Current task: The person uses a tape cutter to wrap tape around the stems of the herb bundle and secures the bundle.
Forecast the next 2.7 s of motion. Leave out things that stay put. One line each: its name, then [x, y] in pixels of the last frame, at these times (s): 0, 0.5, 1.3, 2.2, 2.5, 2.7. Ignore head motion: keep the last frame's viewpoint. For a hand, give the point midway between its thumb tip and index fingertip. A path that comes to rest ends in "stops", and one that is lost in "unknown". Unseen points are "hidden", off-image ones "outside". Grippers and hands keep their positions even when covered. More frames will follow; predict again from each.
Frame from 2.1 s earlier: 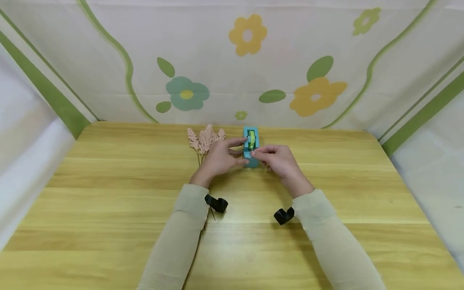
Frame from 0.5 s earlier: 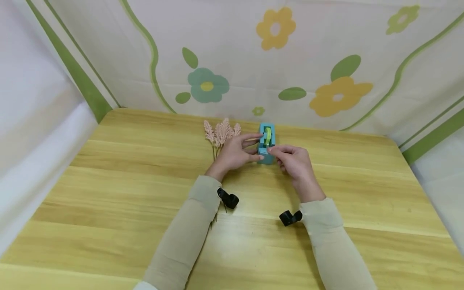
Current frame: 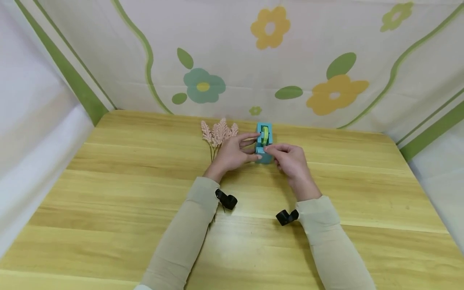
right hand: [265, 148] [265, 148] [267, 149] [270, 171] [269, 172] [268, 175]

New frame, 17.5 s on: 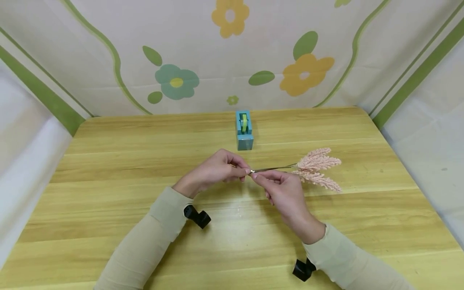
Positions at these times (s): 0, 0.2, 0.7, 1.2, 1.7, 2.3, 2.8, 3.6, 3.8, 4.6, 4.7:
right hand: [254, 177] [253, 177] [253, 177] [253, 176] [254, 173] [260, 171] [263, 182] [262, 172] stops

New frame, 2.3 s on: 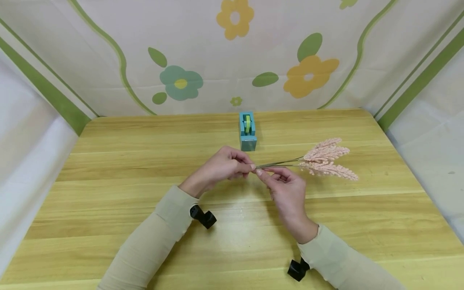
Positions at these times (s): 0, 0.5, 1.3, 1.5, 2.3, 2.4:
right hand: [262, 171] [265, 181] [264, 172] stops

